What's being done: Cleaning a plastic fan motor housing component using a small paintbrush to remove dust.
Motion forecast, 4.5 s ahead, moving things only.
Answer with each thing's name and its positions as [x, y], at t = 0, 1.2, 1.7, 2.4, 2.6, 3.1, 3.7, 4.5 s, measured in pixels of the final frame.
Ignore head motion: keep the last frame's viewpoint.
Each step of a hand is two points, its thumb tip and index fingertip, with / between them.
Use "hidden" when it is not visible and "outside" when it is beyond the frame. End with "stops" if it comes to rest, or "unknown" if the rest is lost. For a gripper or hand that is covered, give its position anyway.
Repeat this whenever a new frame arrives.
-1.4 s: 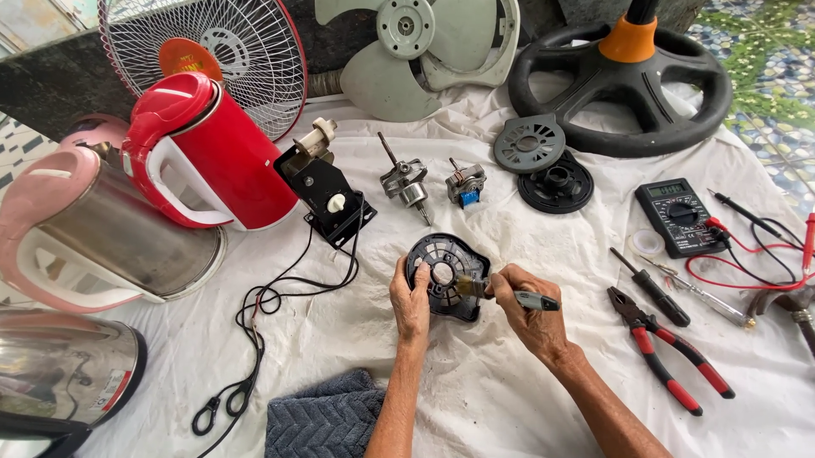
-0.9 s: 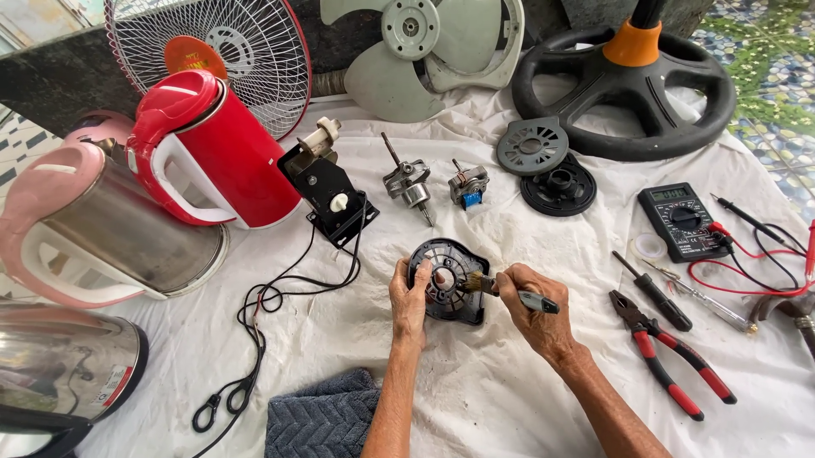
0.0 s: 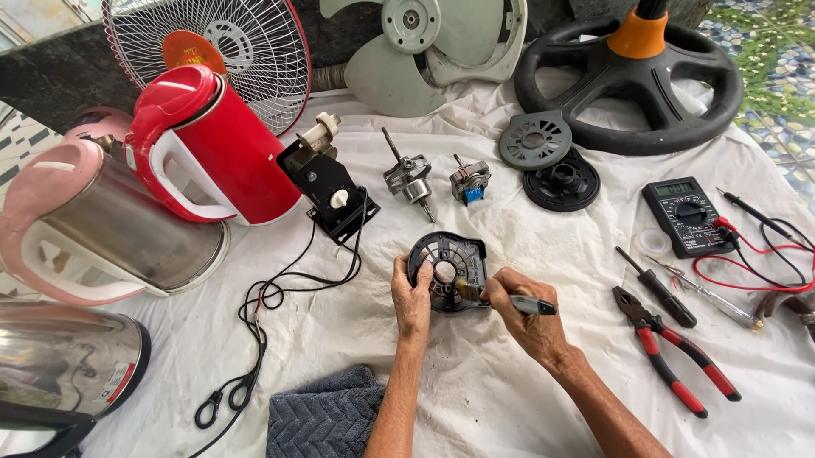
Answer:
small black-handled paintbrush: [508, 300] [514, 291] [528, 282] [517, 290] [503, 302] [514, 295] [509, 299] [512, 293]
right hand: [488, 279]/[488, 300] [501, 268]/[493, 285] [519, 256]/[506, 272] [504, 266]/[494, 284] [485, 279]/[484, 297] [492, 282]/[485, 296] [486, 285]/[480, 300] [493, 273]/[490, 293]

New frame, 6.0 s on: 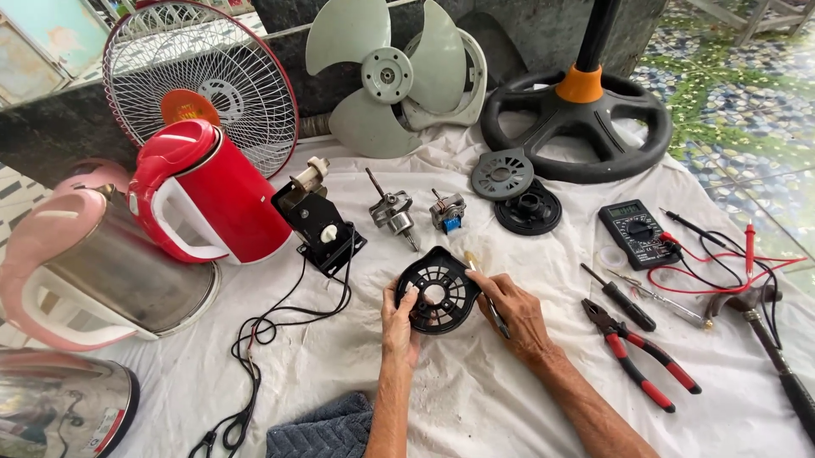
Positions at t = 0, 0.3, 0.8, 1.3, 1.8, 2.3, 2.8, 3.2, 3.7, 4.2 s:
black plastic fan motor housing: [437, 291] [448, 285] [459, 264] [438, 266] [434, 283] [435, 284] [436, 286] [431, 290] [430, 291] [442, 297]
small black-handled paintbrush: [488, 295] [500, 290] [503, 296] [503, 294] [500, 295] [486, 299] [486, 304] [483, 299] [473, 304] [484, 287]
left hand: [413, 283]/[406, 275] [384, 285]/[413, 268] [424, 284]/[417, 263] [409, 284]/[410, 281] [405, 286]/[408, 284] [408, 288]/[407, 283] [412, 289]/[408, 285] [409, 288]/[407, 281] [387, 288]/[395, 280] [394, 290]/[408, 283]
right hand: [481, 295]/[470, 276] [491, 291]/[482, 278] [487, 285]/[482, 289] [491, 281]/[484, 273] [488, 289]/[485, 280] [476, 301]/[468, 287] [478, 302]/[470, 285] [479, 300]/[477, 283] [470, 311]/[464, 299] [478, 293]/[472, 285]

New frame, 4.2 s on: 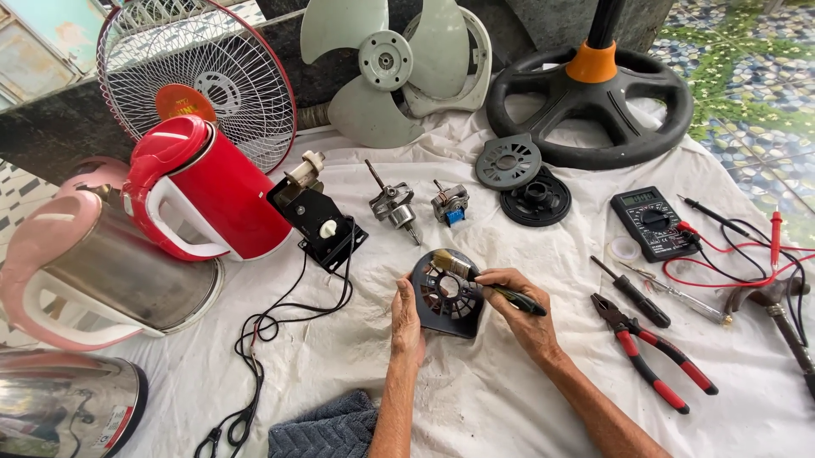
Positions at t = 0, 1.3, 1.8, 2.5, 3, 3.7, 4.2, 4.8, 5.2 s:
black plastic fan motor housing: [447, 291] [440, 286] [438, 284] [438, 284] [432, 279] stops
small black-handled paintbrush: [489, 284] [506, 278] [506, 287] [523, 271] [516, 277] [507, 284] [493, 300] [492, 293] [473, 302]
left hand: [397, 285]/[413, 276] [402, 277]/[415, 270] [399, 279]/[410, 270] [400, 278]/[409, 269] [395, 277]/[406, 268] [414, 287]/[405, 273] [405, 287]/[396, 275] [393, 280]/[401, 272] [386, 281]/[400, 270]
right hand: [483, 289]/[477, 281] [502, 275]/[499, 274] [500, 279]/[497, 281] [522, 260]/[511, 265] [510, 267]/[500, 273] [503, 274]/[496, 278] [490, 291]/[485, 290] [487, 291]/[480, 286] [470, 311]/[460, 301]

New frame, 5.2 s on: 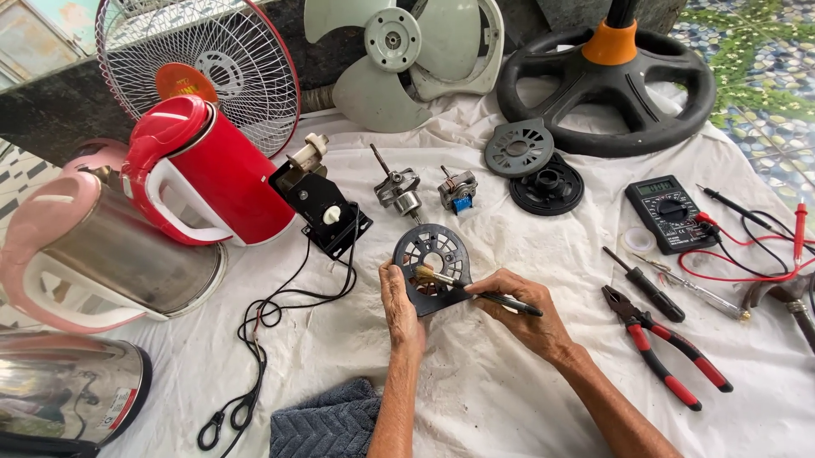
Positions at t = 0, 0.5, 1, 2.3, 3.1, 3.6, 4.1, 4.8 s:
black plastic fan motor housing: [433, 267] [428, 265] [423, 266] [426, 267] [431, 262] [454, 268] [460, 280] [460, 277]
small black-handled paintbrush: [479, 291] [501, 276] [493, 288] [510, 282] [487, 291] [496, 279] [502, 275] [517, 268]
left hand: [389, 268]/[404, 257] [383, 268]/[395, 260] [384, 266]/[396, 261] [383, 264]/[396, 257] [384, 270]/[397, 256] [402, 272]/[421, 258] [407, 273]/[417, 269] [413, 264]/[433, 257]
right hand: [475, 300]/[466, 290] [495, 281]/[490, 272] [487, 285]/[486, 285] [506, 267]/[496, 279] [482, 281]/[471, 286] [498, 269]/[487, 268] [493, 270]/[483, 272] [516, 261]/[507, 261]

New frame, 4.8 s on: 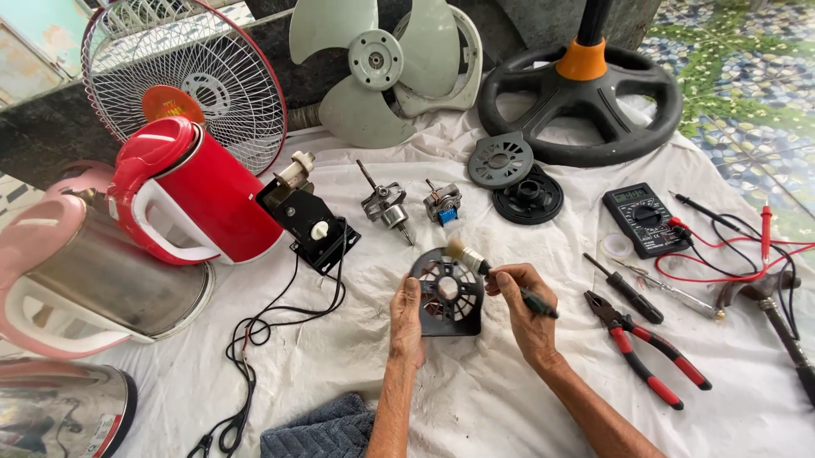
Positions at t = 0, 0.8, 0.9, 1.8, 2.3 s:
black plastic fan motor housing: [447, 291] [439, 285] [440, 282] [459, 274] [457, 275]
left hand: [401, 280]/[420, 272] [396, 280]/[404, 268] [404, 281]/[407, 266] [441, 287]/[418, 263] [439, 287]/[417, 264]
right hand: [499, 273]/[491, 273] [479, 285]/[475, 282] [482, 282]/[476, 281] [495, 271]/[489, 273] [494, 272]/[487, 275]

